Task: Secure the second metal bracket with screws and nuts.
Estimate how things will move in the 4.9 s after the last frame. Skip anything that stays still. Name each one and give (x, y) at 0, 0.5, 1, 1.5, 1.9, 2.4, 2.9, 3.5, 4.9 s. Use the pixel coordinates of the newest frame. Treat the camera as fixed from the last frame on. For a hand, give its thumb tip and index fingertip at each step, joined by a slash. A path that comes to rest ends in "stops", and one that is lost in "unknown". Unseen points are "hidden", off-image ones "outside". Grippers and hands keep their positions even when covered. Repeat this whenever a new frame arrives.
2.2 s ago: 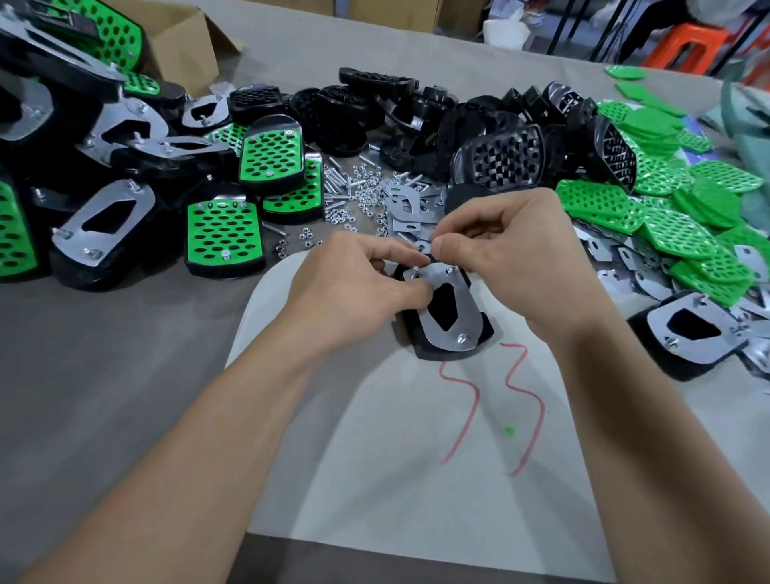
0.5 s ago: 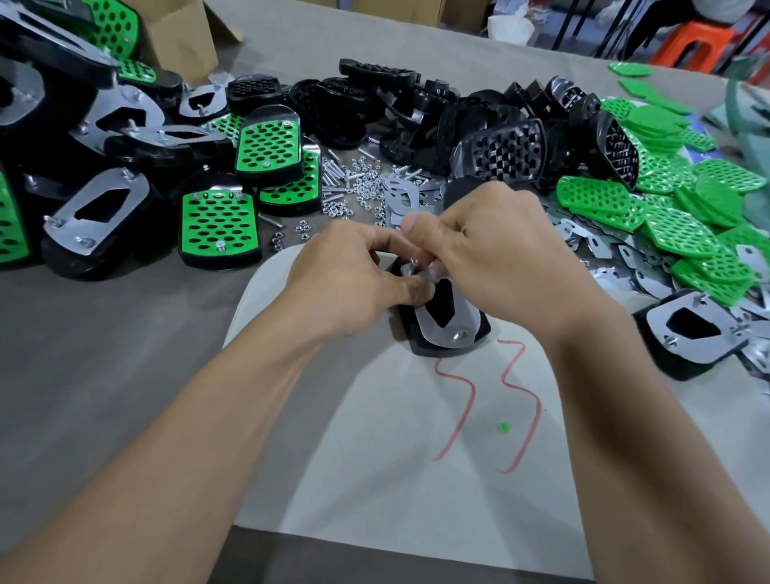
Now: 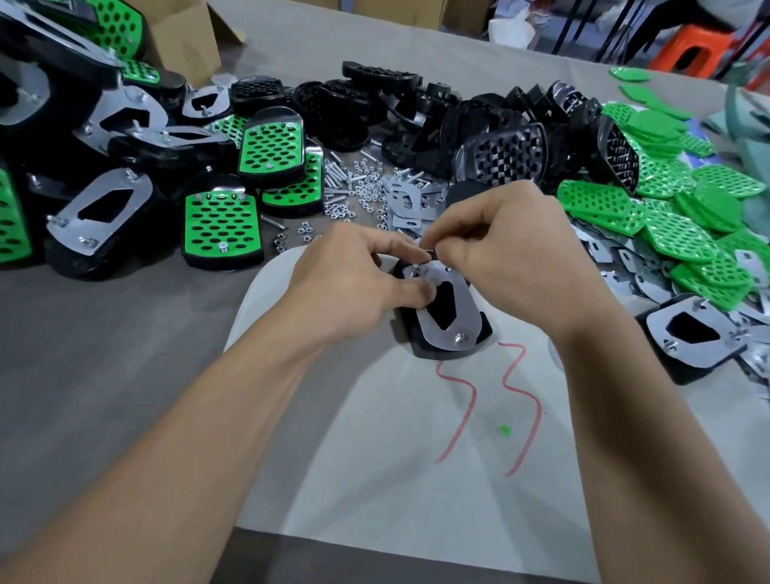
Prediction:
small silver nut: (431, 253) (423, 262) (420, 264) (417, 265) (415, 266) (412, 267) hidden hidden hidden
right hand: (450, 243)/(426, 252) (433, 263)/(422, 256) (431, 244)/(415, 242) (432, 246)/(416, 244) (424, 261)/(413, 261) (419, 266)/(409, 261) (417, 264)/(411, 264) (412, 261)/(416, 265) (427, 251)/(410, 261)

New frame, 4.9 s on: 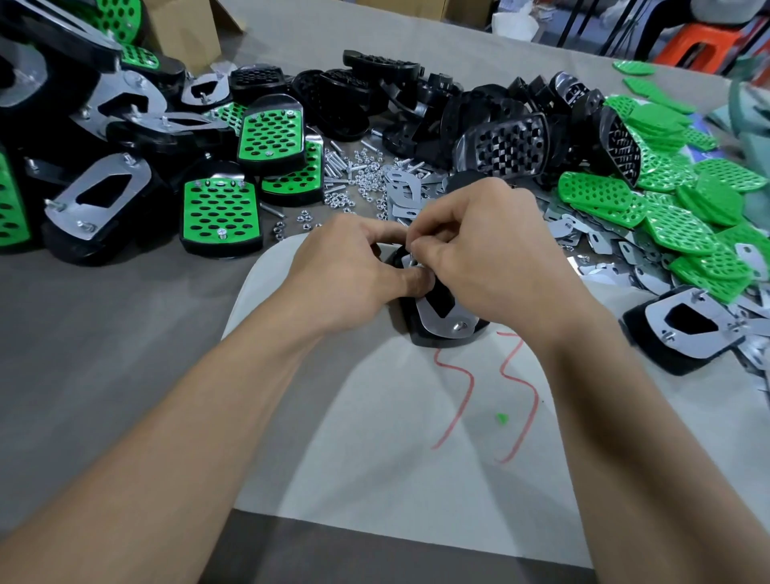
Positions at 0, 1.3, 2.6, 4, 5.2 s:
small silver nut: hidden hidden (423, 269) (420, 255) (412, 258)
right hand: (426, 239)/(409, 250) (439, 242)/(417, 244) (441, 270)/(421, 267) (435, 246)/(419, 246) (416, 251)/(412, 249)

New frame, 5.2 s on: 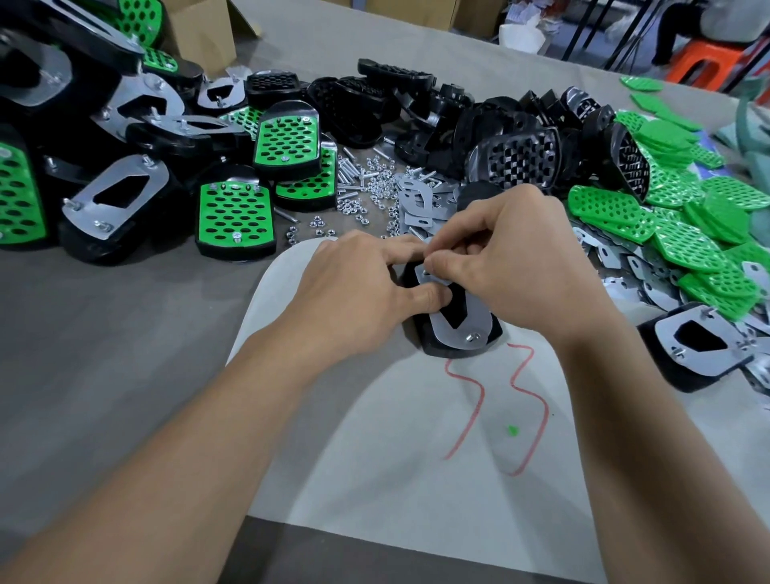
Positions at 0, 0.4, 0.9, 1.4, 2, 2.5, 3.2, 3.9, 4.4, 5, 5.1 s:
left hand: (454, 284)/(458, 251) (454, 286)/(457, 234) (449, 288)/(444, 276) (455, 285)/(457, 248) (451, 284)/(453, 251) (456, 287)/(453, 273) (454, 287)/(449, 276) (455, 281)/(456, 258) (451, 281)/(458, 248) (454, 279)/(456, 256) (454, 280)/(456, 255)
right hand: (429, 260)/(426, 258) (428, 264)/(432, 264) (436, 262)/(417, 264) (439, 265)/(424, 256) (431, 260)/(415, 258) (431, 262)/(428, 262) (425, 256)/(433, 263) (438, 253)/(430, 242) (425, 264)/(419, 253) (443, 256)/(419, 257) (446, 255)/(420, 259)

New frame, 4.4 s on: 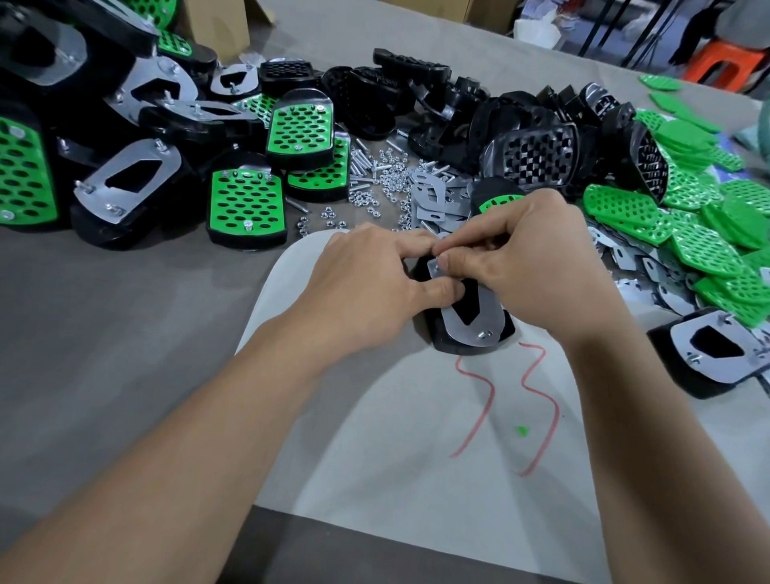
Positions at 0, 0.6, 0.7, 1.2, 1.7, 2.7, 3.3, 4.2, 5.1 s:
left hand: (463, 277)/(471, 243) (467, 275)/(470, 251) (466, 276)/(469, 250) (465, 278)/(471, 243) (463, 279)/(464, 255) (459, 280)/(452, 241) (465, 279)/(464, 254) (467, 280)/(469, 245) (465, 282)/(454, 266)
right hand: (437, 259)/(433, 247) (456, 251)/(432, 251) (460, 251)/(433, 253) (449, 256)/(432, 252) (442, 249)/(440, 261) (416, 205)/(394, 206) (436, 246)/(429, 231) (445, 259)/(437, 260) (450, 251)/(443, 264)

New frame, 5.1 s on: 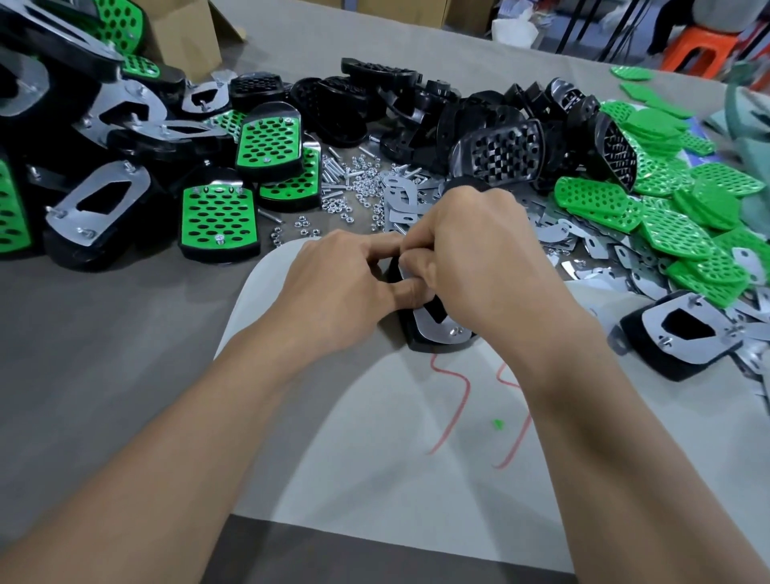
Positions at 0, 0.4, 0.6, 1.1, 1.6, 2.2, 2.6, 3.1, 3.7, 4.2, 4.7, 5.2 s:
left hand: (436, 281)/(425, 266) (439, 280)/(436, 240) (437, 279)/(434, 245) (449, 305)/(449, 243) (459, 333)/(456, 258) (462, 335)/(454, 253) (466, 334)/(452, 253) (454, 332)/(452, 258) (455, 332)/(452, 260) (455, 332)/(451, 258) (463, 331)/(451, 258) (456, 330)/(452, 255)
right hand: (418, 251)/(412, 265) (423, 260)/(404, 270) (417, 255)/(400, 254) (490, 295)/(481, 283) (479, 328)/(474, 320) (458, 330)/(447, 342) (448, 321)/(458, 338) (455, 355)/(491, 361) (470, 357)/(457, 335) (468, 334)/(472, 351) (457, 318)/(475, 340) (470, 346)/(478, 366)

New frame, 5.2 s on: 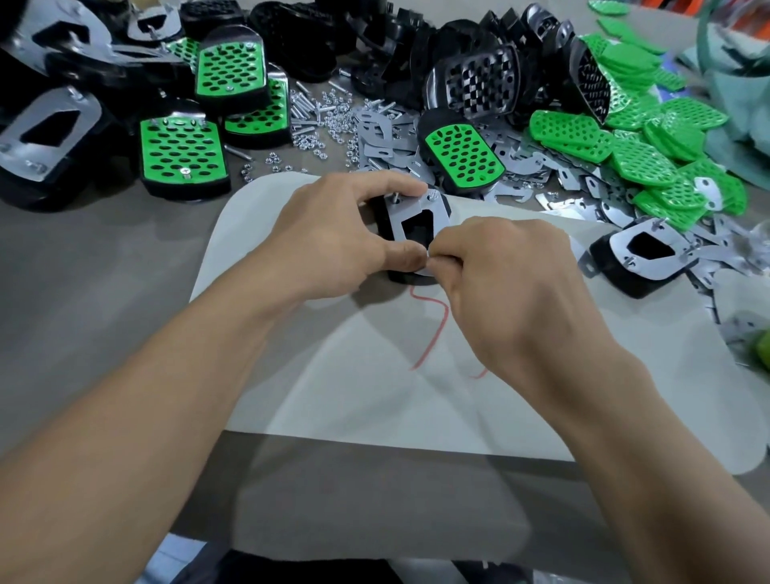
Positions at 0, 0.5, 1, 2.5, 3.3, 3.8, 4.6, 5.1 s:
right hand: (448, 268)/(455, 284) (457, 257)/(443, 274) (435, 260)/(432, 250) (423, 247)/(459, 271) (452, 258)/(441, 264) (455, 284)/(426, 255) (429, 257)/(446, 276) (439, 253)/(453, 270)

